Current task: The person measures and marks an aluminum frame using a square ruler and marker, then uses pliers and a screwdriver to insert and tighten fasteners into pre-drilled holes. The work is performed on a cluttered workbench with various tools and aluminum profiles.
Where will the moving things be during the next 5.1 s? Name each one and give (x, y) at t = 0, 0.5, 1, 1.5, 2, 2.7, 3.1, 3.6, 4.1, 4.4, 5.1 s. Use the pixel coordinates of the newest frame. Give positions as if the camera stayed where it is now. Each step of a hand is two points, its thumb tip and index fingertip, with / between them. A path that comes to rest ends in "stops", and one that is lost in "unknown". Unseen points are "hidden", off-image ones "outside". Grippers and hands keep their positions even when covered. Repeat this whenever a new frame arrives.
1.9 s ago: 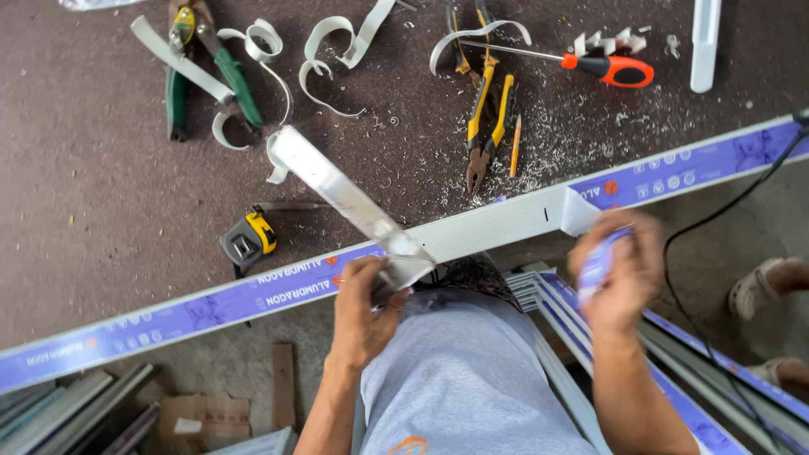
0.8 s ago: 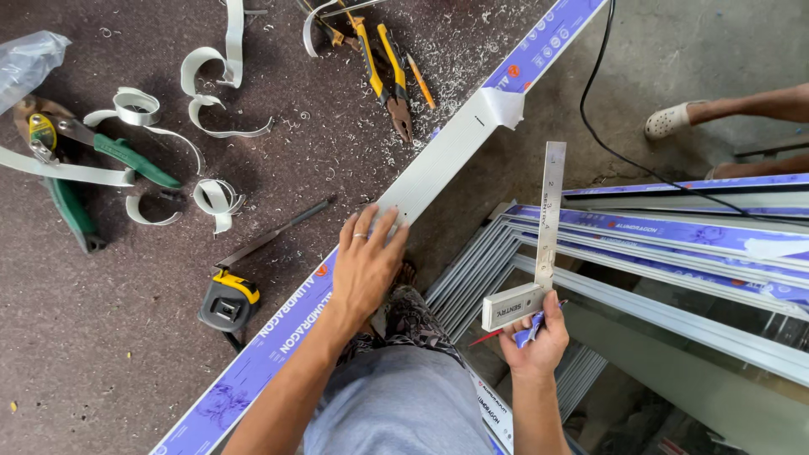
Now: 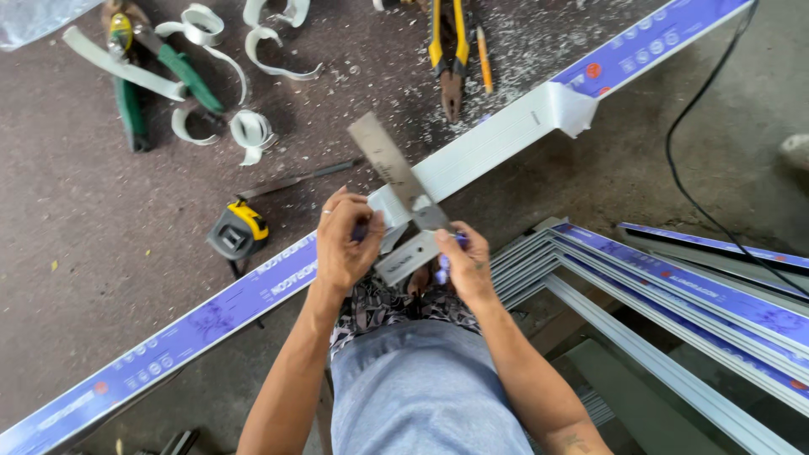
steel try square: (410, 196) (396, 170) (391, 161) (388, 156) (386, 152) (383, 147) (385, 148) (381, 160) (381, 191) stops
red marker wrapped with purple film: (451, 248) (441, 233) (441, 231) (442, 231) (442, 229) (466, 217) (474, 237) (469, 251) (457, 252) (454, 244) (438, 262)
left hand: (380, 215)/(367, 212) (422, 250)/(407, 192) (416, 249)/(410, 189) (419, 244)/(410, 184) (419, 245)/(411, 184) (414, 243)/(409, 183) (416, 245)/(411, 185) (422, 250)/(406, 192) (447, 261)/(435, 261) (447, 271)/(437, 277) (449, 301)/(438, 302)
right hand: (441, 235)/(438, 238) (428, 218)/(425, 222) (432, 217)/(426, 224) (433, 217)/(426, 223) (434, 216)/(427, 221) (463, 213)/(457, 196) (476, 215)/(471, 206) (470, 244)/(467, 224) (457, 251)/(456, 238) (457, 249)/(455, 239) (449, 262)/(447, 252)

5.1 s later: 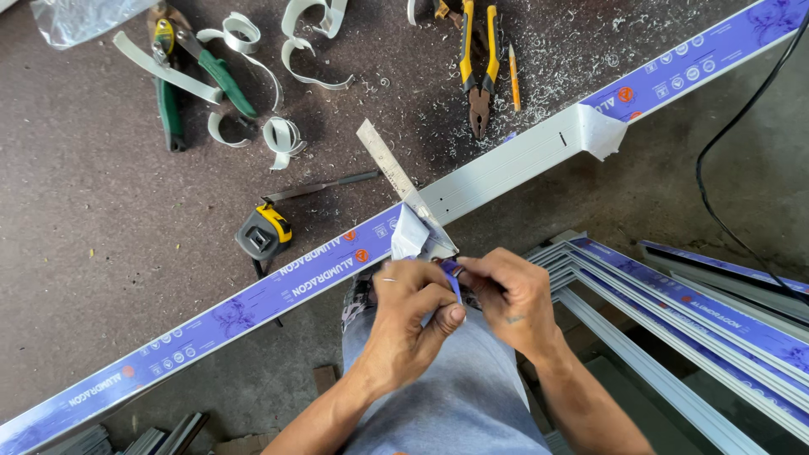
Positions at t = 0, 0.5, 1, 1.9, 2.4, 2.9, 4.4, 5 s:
red marker wrapped with purple film: (454, 272) (454, 280) (461, 304) (487, 251) (461, 267) (468, 276) (460, 274) (462, 263)
left hand: (461, 313)/(450, 312) (437, 268)/(456, 260) (441, 279)/(454, 257) (444, 278)/(445, 276) (448, 282)/(455, 271) (448, 307)/(466, 263) (448, 271)/(442, 259) (461, 272)/(441, 270)
right hand: (465, 273)/(464, 262) (453, 297)/(461, 292) (468, 312)/(472, 309) (490, 256)/(486, 258) (474, 267)/(468, 258) (473, 283)/(483, 288) (480, 255)/(457, 273) (480, 265)/(472, 286)

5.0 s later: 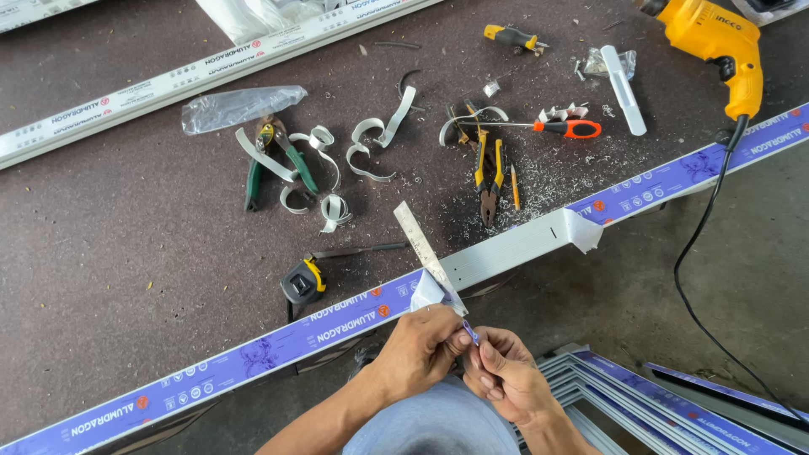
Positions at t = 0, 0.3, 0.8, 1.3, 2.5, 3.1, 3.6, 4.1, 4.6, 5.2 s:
steel try square: (427, 259) (427, 259) (427, 259) (427, 259) (427, 259) (444, 236) (451, 220) (449, 213) (447, 209) (438, 209)
red marker wrapped with purple film: (473, 336) (477, 349) (473, 348) (464, 315) (470, 363) (500, 350) (499, 339) (498, 328) (498, 323) (469, 287)
left hand: (472, 338)/(456, 338) (478, 358)/(468, 345) (482, 362)/(458, 356) (472, 320)/(455, 325) (467, 371)/(462, 361) (461, 340)/(450, 286) stops
right hand: (487, 341)/(481, 362) (494, 358)/(484, 375) (486, 361)/(476, 372) (471, 325)/(470, 317) (479, 374)/(474, 356) (501, 345)/(503, 329) (499, 337)/(500, 326) (500, 328)/(501, 313) (498, 324)/(500, 308) (475, 296)/(468, 275)

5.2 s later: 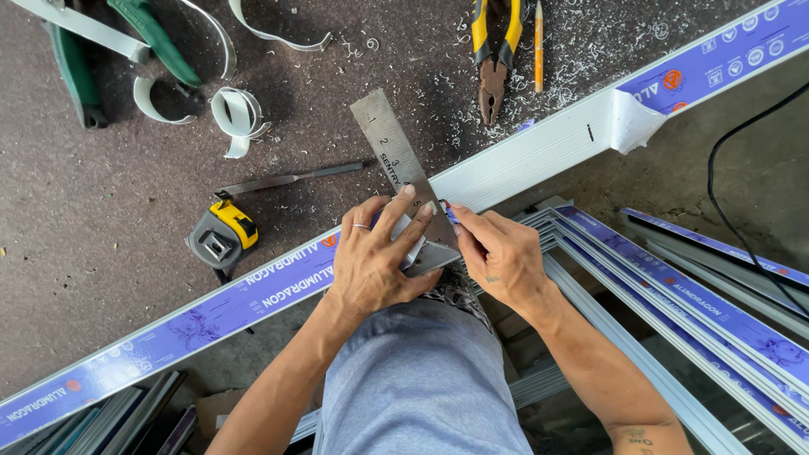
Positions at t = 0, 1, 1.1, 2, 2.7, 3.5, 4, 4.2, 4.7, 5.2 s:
steel try square: (404, 171) (393, 176) (393, 174) (399, 163) (397, 169) (395, 167) (394, 170) (396, 168) (392, 165) (385, 172)
right hand: (459, 226)/(451, 201) (463, 240)/(451, 218) (465, 237)/(455, 215) (458, 227)/(449, 201) (469, 225)/(461, 202) (460, 223)/(448, 200) (463, 236)/(455, 212) (475, 224)/(467, 206) (458, 224)/(444, 201) (455, 230)/(441, 203)

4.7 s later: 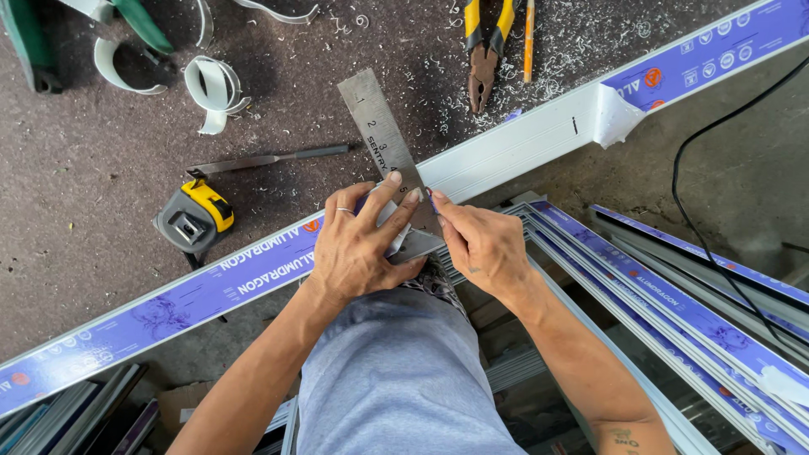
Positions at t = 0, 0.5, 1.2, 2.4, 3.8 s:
steel try square: (388, 152) (392, 153) (391, 155) (438, 17) outside
red marker wrapped with purple film: (432, 201) (429, 198) (448, 216) (621, 95) (759, 14)
left hand: (419, 262)/(416, 194) (419, 265)/(416, 199) (418, 270)/(415, 206) (511, 74)/(520, 27) outside
right hand: (447, 217)/(435, 193) (443, 223)/(431, 195) (458, 227)/(454, 200) (624, 69)/(624, 45) (756, 13)/(731, 40)

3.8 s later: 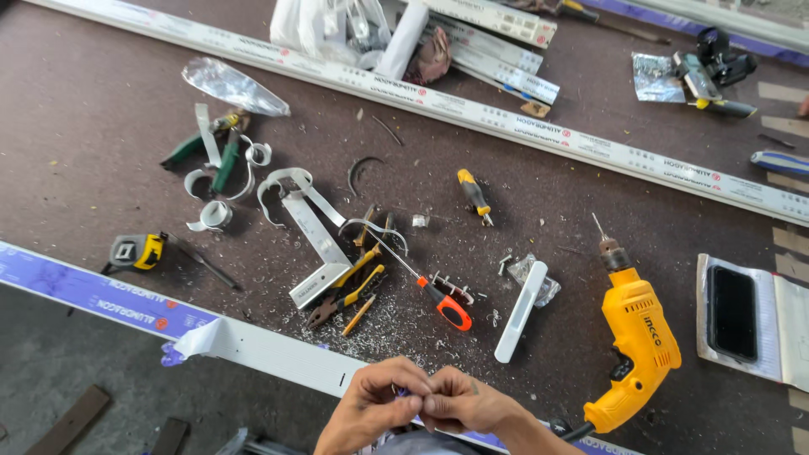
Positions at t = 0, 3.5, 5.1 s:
left hand: (416, 407)/(421, 392) (425, 426)/(416, 432) (426, 430)/(416, 431)

